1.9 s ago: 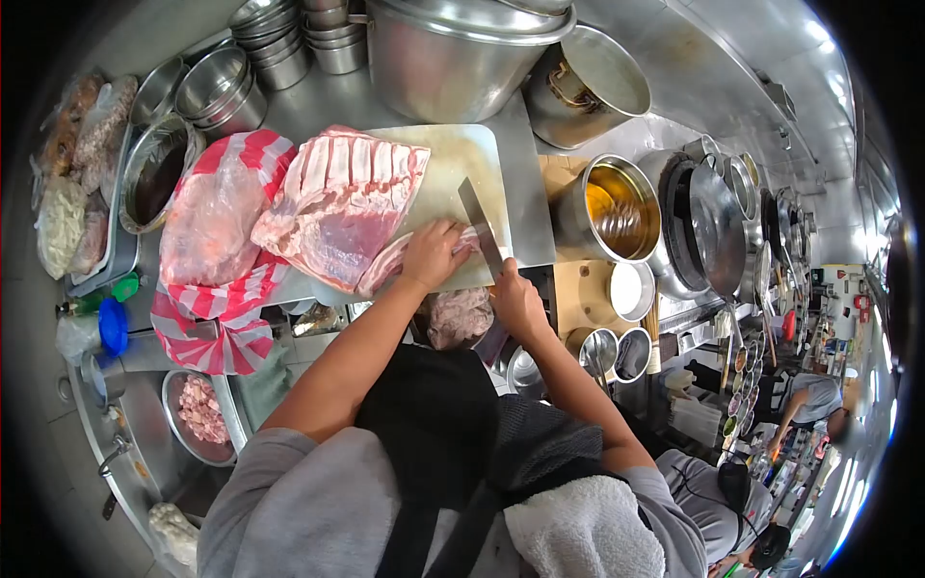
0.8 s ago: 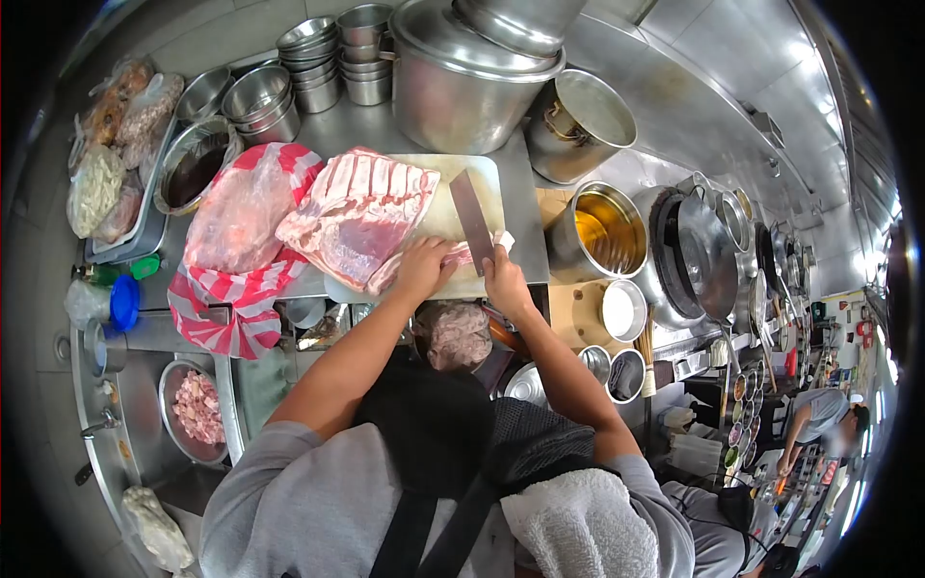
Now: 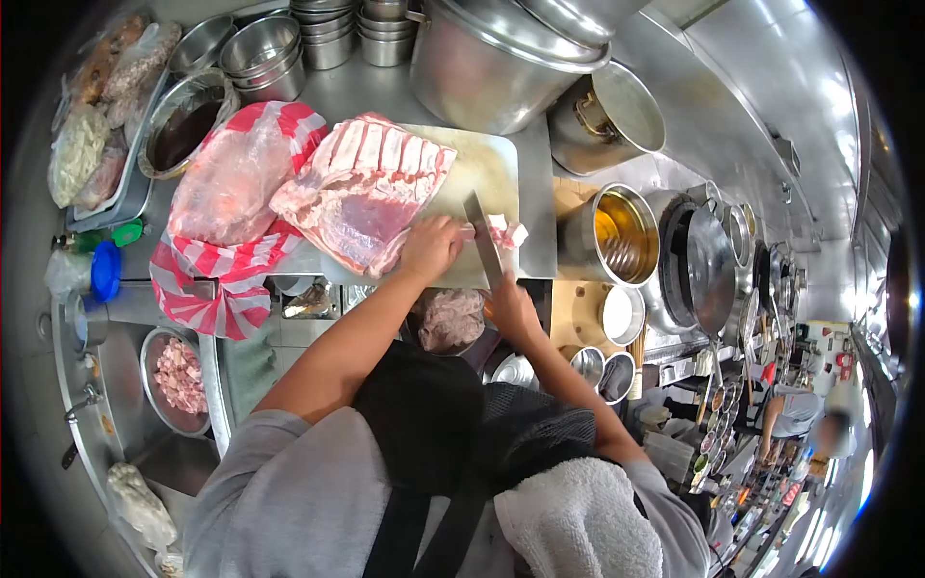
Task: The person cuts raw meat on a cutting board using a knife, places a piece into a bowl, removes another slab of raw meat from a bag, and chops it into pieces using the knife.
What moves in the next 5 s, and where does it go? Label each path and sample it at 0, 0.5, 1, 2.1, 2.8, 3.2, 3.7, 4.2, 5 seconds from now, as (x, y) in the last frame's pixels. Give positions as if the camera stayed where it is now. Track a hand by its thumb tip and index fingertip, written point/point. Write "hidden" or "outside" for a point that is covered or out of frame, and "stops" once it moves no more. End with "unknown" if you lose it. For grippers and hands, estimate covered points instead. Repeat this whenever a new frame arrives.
steel cleaver: (483, 237) (524, 197) (482, 223) (493, 209) (485, 268) (465, 233) (496, 233) (482, 237) (472, 247)
left hand: (461, 236)/(462, 220) (486, 247)/(487, 223) (475, 257)/(474, 236) (474, 254)/(471, 223) (454, 254)/(457, 241) (452, 252)/(457, 242) (445, 259)/(445, 229) (455, 262)/(456, 236) (454, 247)/(457, 233)
right hand: (492, 288)/(497, 270) (532, 243)/(542, 245) (496, 267)/(504, 259) (505, 259)/(517, 240) (501, 315)/(511, 305) (485, 272)/(489, 264) (511, 282)/(521, 274) (496, 284)/(504, 279) (486, 289)/(494, 280)

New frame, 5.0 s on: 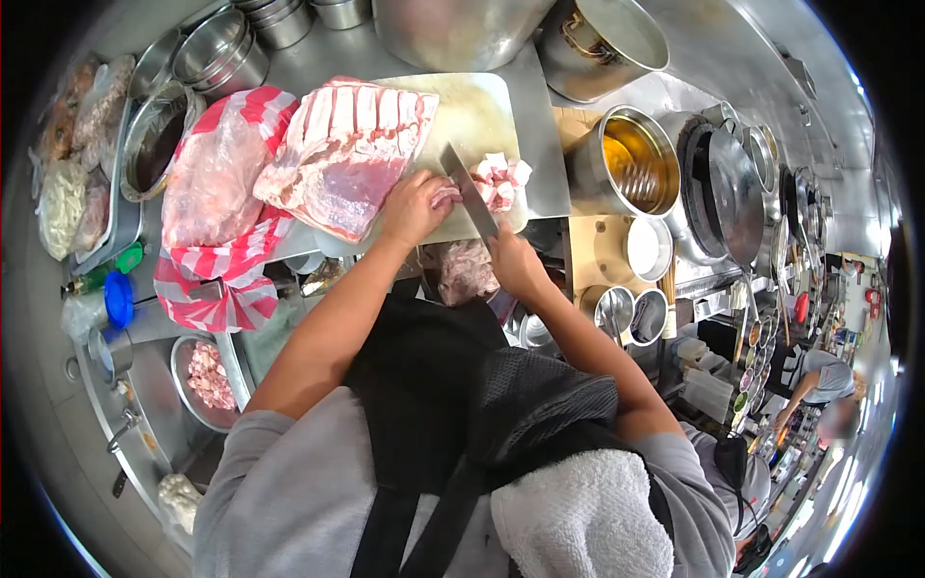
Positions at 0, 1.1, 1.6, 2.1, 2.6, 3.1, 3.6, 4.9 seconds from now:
steel cleaver: (470, 194) (566, 222) (508, 229) (377, 284) (181, 397) (342, 278) (511, 246) (513, 193)
strip of raw pork: (437, 195) (418, 196) (418, 196) (418, 196) (418, 196) (422, 195) (426, 194) (470, 199)
handful of chopped pork chunks: (499, 181) (516, 179) (504, 174) (301, 240) (147, 419) hidden hidden hidden
left hand: (450, 197)/(450, 182) (525, 188)/(521, 160) (518, 178)/(508, 157) (314, 242)/(270, 229) (146, 417)/(136, 415) (187, 384)/(182, 378) (424, 239)/(420, 214) (476, 213)/(470, 187)
right hand: (492, 238)/(500, 226) (568, 256)/(566, 258) (511, 235)/(509, 235) (378, 304)/(385, 288) (222, 421)/(228, 410) (362, 331)/(374, 324) (519, 289)/(529, 282) (529, 248)/(547, 204)

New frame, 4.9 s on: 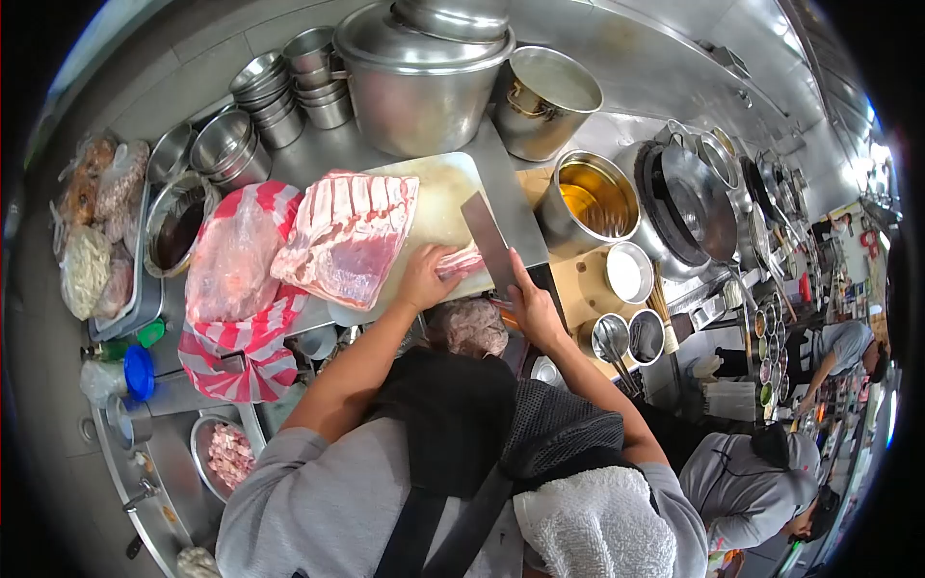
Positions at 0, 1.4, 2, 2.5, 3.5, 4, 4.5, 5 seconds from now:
steel cleaver: (488, 243) (480, 262) (451, 240) (467, 266) (461, 235) (458, 273) (443, 260) (467, 249)
strip of raw pork: (458, 262) (448, 255) (441, 266) (442, 269) (442, 268) (436, 276) (438, 281) (430, 273)
left hand: (463, 268)/(454, 247) (451, 247)/(447, 237) (441, 271)/(437, 250) (444, 267)/(442, 252) (449, 276)/(436, 253) (442, 274)/(437, 262) (440, 280)/(437, 269) (440, 272)/(435, 264)
right hand: (512, 287)/(517, 245) (505, 297)/(501, 255) (480, 277)/(476, 237) (498, 304)/(491, 263) (488, 279)/(488, 238) (489, 310)/(482, 269) (473, 294)/(464, 253) (499, 280)/(496, 240)

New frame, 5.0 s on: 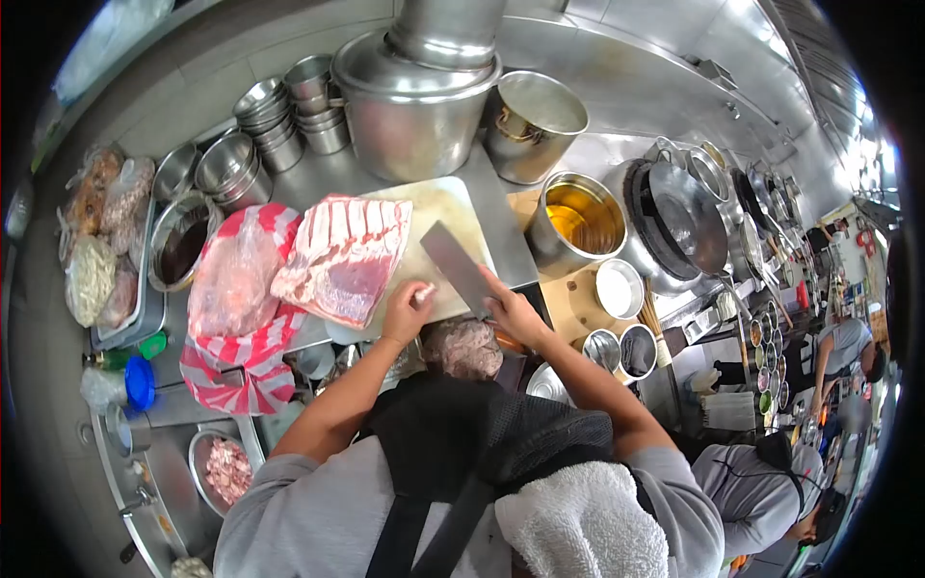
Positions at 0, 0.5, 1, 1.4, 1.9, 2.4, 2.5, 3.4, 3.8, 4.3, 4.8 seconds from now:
steel cleaver: (457, 269) (498, 296) (493, 292) (491, 297) (486, 295) (492, 311) (493, 315) (553, 381) (511, 366) (512, 296) (469, 242)
large slab of raw pork ribs: (345, 259) (345, 259) (345, 259) (345, 259) (345, 259) (345, 259) (348, 258) (345, 253) (346, 256) (385, 266) (391, 265)
small handful of chopped pork pieces: (455, 262) (464, 268) (466, 272) (430, 289) (150, 481) hidden hidden hidden hidden hidden hidden
left hand: (432, 292)/(427, 284) (467, 277)/(468, 254) (481, 273)/(472, 255) (438, 291)/(433, 281) (139, 468)/(128, 472) (309, 329)/(293, 316) (313, 300)/(292, 287) (288, 264)/(298, 264) (303, 275)/(308, 270) (448, 319)/(455, 307) (394, 229)/(370, 202)
right hand: (487, 298)/(484, 260) (511, 324)/(521, 296) (506, 320)/(515, 287) (507, 324)/(511, 292) (505, 323)/(506, 293) (509, 337)/(515, 305) (512, 345)/(518, 312) (545, 415)/(568, 396) (515, 407)/(535, 382) (522, 338)/(532, 307) (498, 274)/(495, 236)

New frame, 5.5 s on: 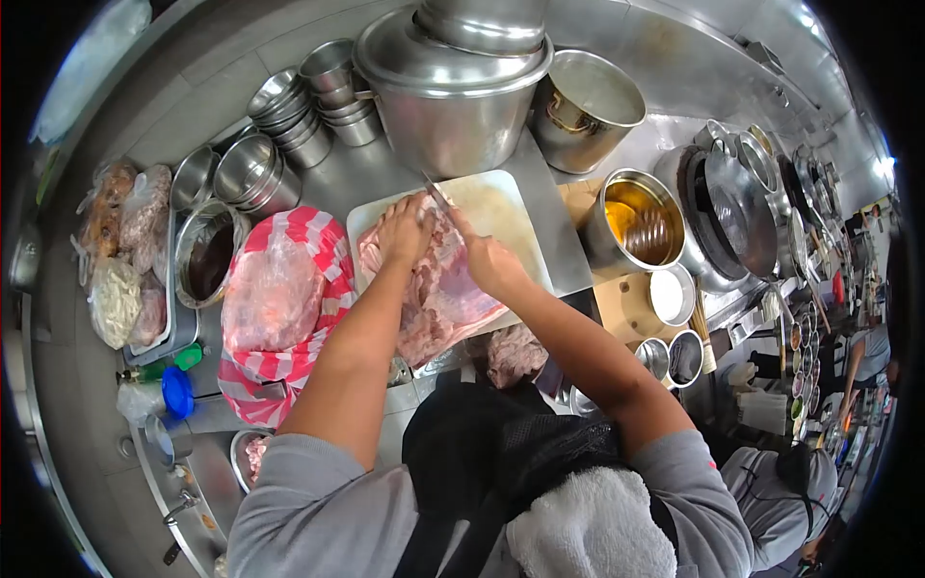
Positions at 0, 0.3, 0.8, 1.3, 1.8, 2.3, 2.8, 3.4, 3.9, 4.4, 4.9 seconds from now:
steel cleaver: (442, 201) (433, 193) (419, 177) (435, 203) (447, 222) (450, 227) (443, 219) (457, 245) (459, 234) (525, 311) (548, 327)
large slab of raw pork ribs: (438, 282) (437, 285) (446, 284) (451, 280) (448, 281) (450, 280) (452, 276) (452, 280) (440, 277) (425, 268) (424, 257)
left hand: (430, 212)/(420, 191) (431, 211)/(419, 188) (428, 210)/(415, 189) (429, 210)/(418, 191) (429, 213)/(420, 196) (429, 212)/(421, 196) (427, 211)/(417, 195) (426, 209)/(416, 194) (427, 207)/(417, 193) (475, 275)/(472, 255) (491, 244)/(465, 214)
right hand: (475, 251)/(459, 206) (471, 237)/(451, 196) (441, 209)/(427, 175) (465, 232)/(447, 194) (474, 250)/(459, 211) (478, 257)/(463, 216) (469, 244)/(453, 206) (485, 277)/(470, 234) (488, 280)/(479, 239) (554, 350)/(549, 312) (570, 361)/(576, 323)

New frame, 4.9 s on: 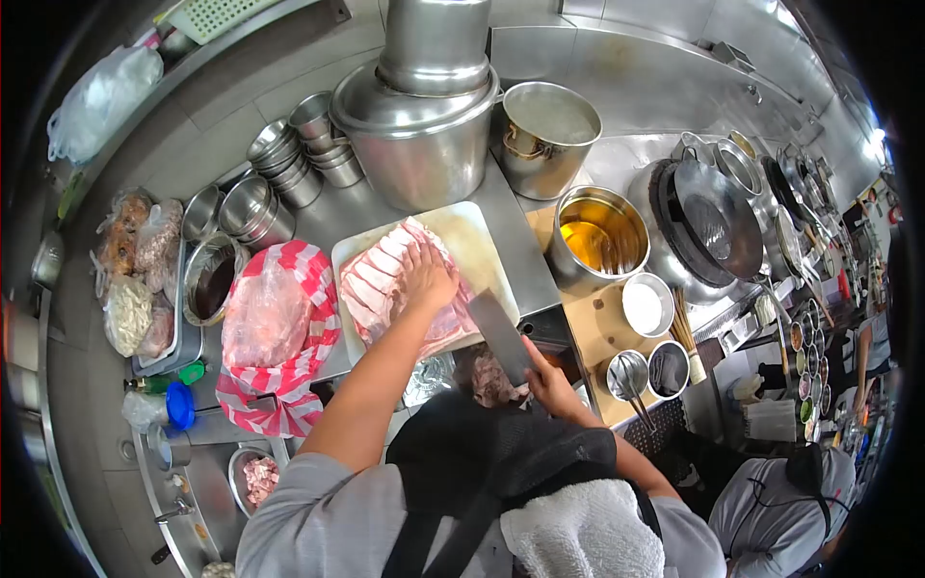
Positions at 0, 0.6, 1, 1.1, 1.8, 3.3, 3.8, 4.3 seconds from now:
steel cleaver: (502, 337) (559, 338) (432, 242) (424, 240) (393, 217) (429, 253) (418, 251) (402, 221)
large slab of raw pork ribs: (403, 286) (417, 297) (409, 300) (405, 300) (399, 297) (404, 308) stops
left hand: (453, 266)/(430, 241) (410, 247)/(393, 222) (407, 251)/(388, 228) (406, 251)/(387, 228) (401, 243)/(385, 232) (395, 255)/(387, 234) (396, 252)/(386, 234) (386, 277)/(375, 253)
right hand: (527, 369)/(528, 332) (569, 383)/(576, 358) (470, 281)/(457, 242) (461, 279)/(444, 240) (425, 259)/(410, 225) (458, 286)/(449, 250) (451, 295)/(436, 257) (429, 256)/(421, 220)

